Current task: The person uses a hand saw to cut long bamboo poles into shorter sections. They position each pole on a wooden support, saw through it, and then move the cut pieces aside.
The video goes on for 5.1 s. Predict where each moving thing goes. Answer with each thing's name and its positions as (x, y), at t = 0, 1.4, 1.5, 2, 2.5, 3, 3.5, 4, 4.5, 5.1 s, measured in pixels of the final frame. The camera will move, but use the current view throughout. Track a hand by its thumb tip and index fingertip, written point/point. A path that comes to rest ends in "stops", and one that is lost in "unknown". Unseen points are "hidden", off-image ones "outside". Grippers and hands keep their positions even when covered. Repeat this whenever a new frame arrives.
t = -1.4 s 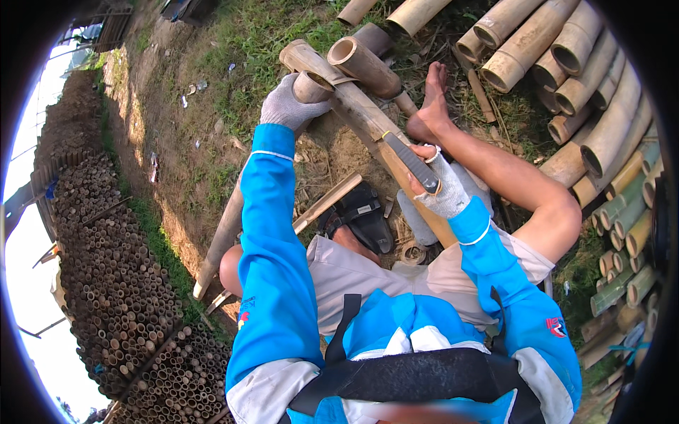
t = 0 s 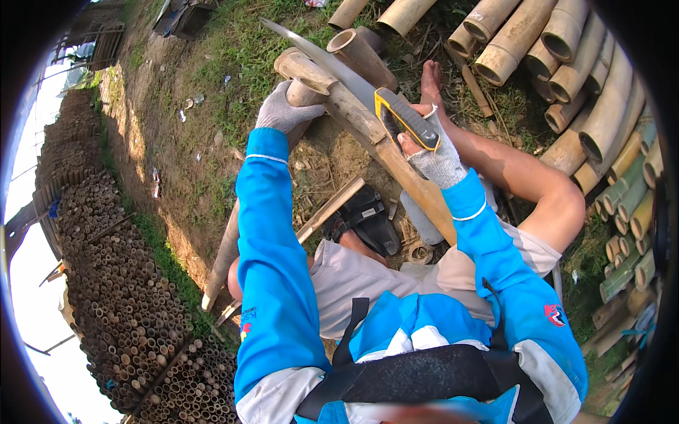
hand saw with yellow and black handle: (363, 90) (399, 109) stops
greyish bamboo pole: (232, 233) (229, 252) (228, 258) (246, 232) (237, 272) (272, 327) (302, 378) (320, 358) (293, 341) (293, 341)
short bamboo offcut: (363, 59) (363, 59) (363, 59) (363, 59) (363, 59) (363, 59) (363, 59) (363, 59) (363, 59) (362, 45)
left hand: (322, 110)/(301, 85) (329, 127)/(301, 105) (327, 131)/(302, 110) (216, 231)/(217, 251) (233, 255)/(243, 246) (284, 320)/(290, 304) (363, 393)/(368, 378) (339, 344)/(331, 357) (328, 297)/(308, 301) (323, 213)/(307, 201)
right hand: (402, 141)/(402, 115) (457, 103)/(474, 83) (386, 79)/(398, 58) (344, 53)/(360, 49) (381, 78)/(384, 82) (335, 73)/(340, 77) (254, 282)/(251, 272) (315, 190)/(300, 183) (343, 195)/(332, 181) (365, 51)/(365, 24)

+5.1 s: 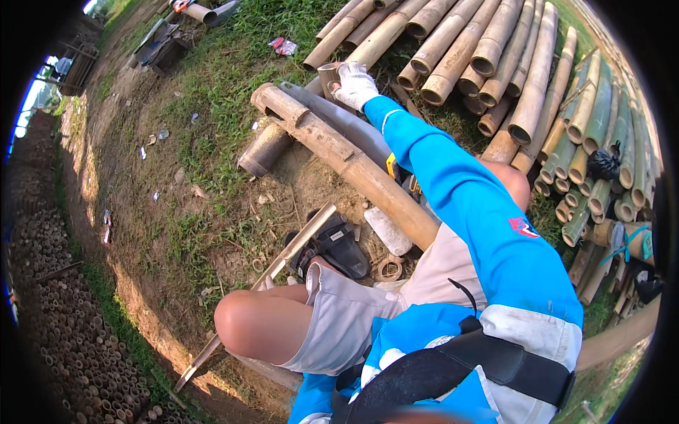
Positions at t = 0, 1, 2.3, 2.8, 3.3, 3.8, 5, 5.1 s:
short bamboo offcut: (332, 81) (532, 171) hidden hidden hidden hidden hidden hidden
long brown mottled bamboo pole: (499, 32) (499, 32) (499, 32) (499, 32) (499, 32) (502, 26) (389, 76) (389, 76)
left hand: (288, 246)/(271, 234) (275, 195)/(264, 186) (199, 237)/(188, 232) (295, 119)/(296, 87) (474, 77)/(446, 49) (489, 76)/(460, 59) (214, 280)/(187, 258) (218, 277)/(189, 248)
right hand: (330, 88)/(333, 66) (552, 197)/(560, 188) (522, 226)/(531, 213) (509, 106)/(525, 102) (508, 107)/(533, 108) (509, 109)/(532, 109) (502, 106)/(520, 99) (498, 105)/(514, 95)

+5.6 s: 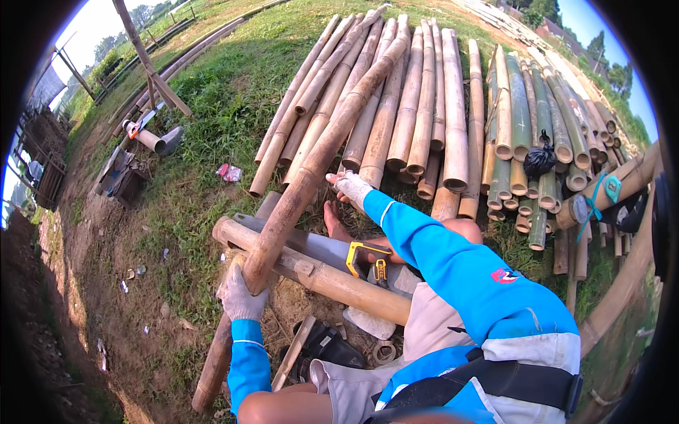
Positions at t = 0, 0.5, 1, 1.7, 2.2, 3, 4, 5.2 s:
hand saw with yellow and black handle: (324, 250) (324, 250) (324, 250) (324, 250) (324, 250) (324, 250) (324, 250) (362, 256)
long brown mottled bamboo pole: (300, 191) (272, 261) (234, 348) (222, 370) (222, 370) (254, 306) (244, 333) (224, 363)
thin split bamboo strip: (289, 360) (289, 360) outside outside (222, 406) (233, 320) (225, 352) (213, 388)
left hand: (267, 291)/(235, 266) (230, 375)/(208, 362) outside outside (217, 398)/(221, 392) (251, 347)/(223, 323) (231, 396)/(198, 375) (264, 297)/(238, 277)
right hand: (324, 172)/(338, 175) (328, 200)/(326, 167) (311, 206)/(277, 195) (305, 352)/(274, 352) (296, 266)/(266, 270) (294, 232)/(274, 220) (282, 309)/(257, 298) (428, 235)/(417, 237)

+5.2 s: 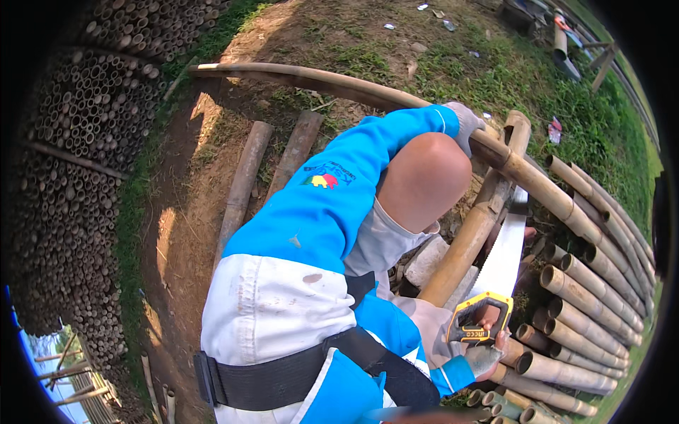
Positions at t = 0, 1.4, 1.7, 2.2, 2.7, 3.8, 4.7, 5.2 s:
hand saw with yellow and black handle: (502, 265) (505, 188) (507, 188) (507, 191) (511, 188) (492, 163) (476, 204) (493, 168)
long brown mottled bamboo pole: (387, 103) (371, 102) (373, 101) (372, 102) (369, 100) (371, 95) (388, 100) (394, 100)
thin split bamboo strip: (366, 88) (369, 89) (369, 88) (370, 88) (367, 86) (328, 122) stops
left hand: (465, 157)/(480, 131) (463, 156)/(481, 128) (463, 156)/(480, 127) (464, 157)/(479, 127) (464, 152)/(484, 127) (449, 145)/(475, 127) (466, 155)/(477, 132) (465, 157)/(476, 134)
right hand: (502, 333)/(502, 320) (474, 228)/(493, 223) (474, 233)/(488, 228) (472, 238)/(489, 232) (473, 235)/(494, 228) (463, 210)/(486, 203) (426, 275)/(451, 265) (460, 210)/(482, 201)

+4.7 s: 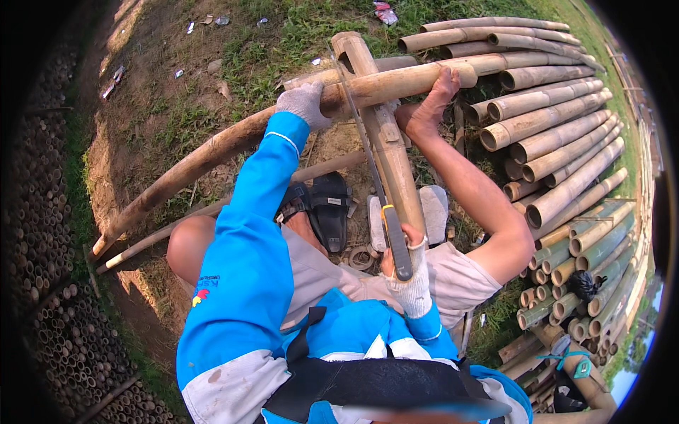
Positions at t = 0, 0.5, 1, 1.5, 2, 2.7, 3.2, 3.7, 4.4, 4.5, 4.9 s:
hand saw with yellow and black handle: (371, 164) (354, 117) (347, 80) (345, 84) (363, 130) (343, 73) (369, 112) (391, 184) (353, 104) (340, 74) (377, 178)
long brown mottled bamboo pole: (228, 143) (232, 139) (227, 143) (225, 145) (228, 142) (237, 139) (219, 149) (238, 137) (237, 138) (233, 139) (248, 132)
right hand: (389, 252)/(399, 227) (364, 176)/(375, 150) (356, 139)/(367, 117) (352, 133)/(363, 107) (377, 197)/(389, 169) (361, 113)/(368, 92) (391, 169)/(399, 151) (409, 236)/(424, 219) (372, 163)/(380, 140) (356, 120)/(363, 100) (386, 252)/(402, 231)

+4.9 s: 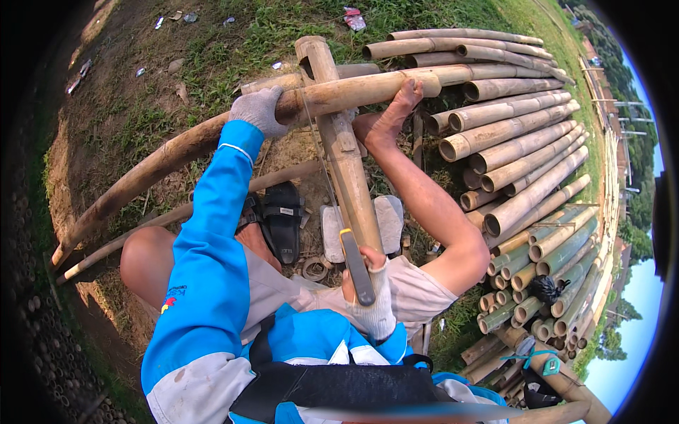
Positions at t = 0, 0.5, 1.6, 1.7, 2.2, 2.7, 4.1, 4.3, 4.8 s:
hand saw with yellow and black handle: (331, 191) (336, 214) (341, 202) (346, 213) (338, 201) (317, 133) (327, 213) (299, 88) (324, 153)
long brown mottled bamboo pole: (202, 138) (196, 142) (185, 147) (184, 147) (190, 144) (188, 146) (205, 138) stops
right hand: (340, 266)/(356, 245) (351, 305)/(367, 286) (353, 261)/(365, 243) (355, 273)/(366, 255) (350, 291)/(364, 269) (332, 204)/(345, 180) (340, 292)/(339, 261) (304, 132)/(317, 105) (338, 225)/(352, 202)

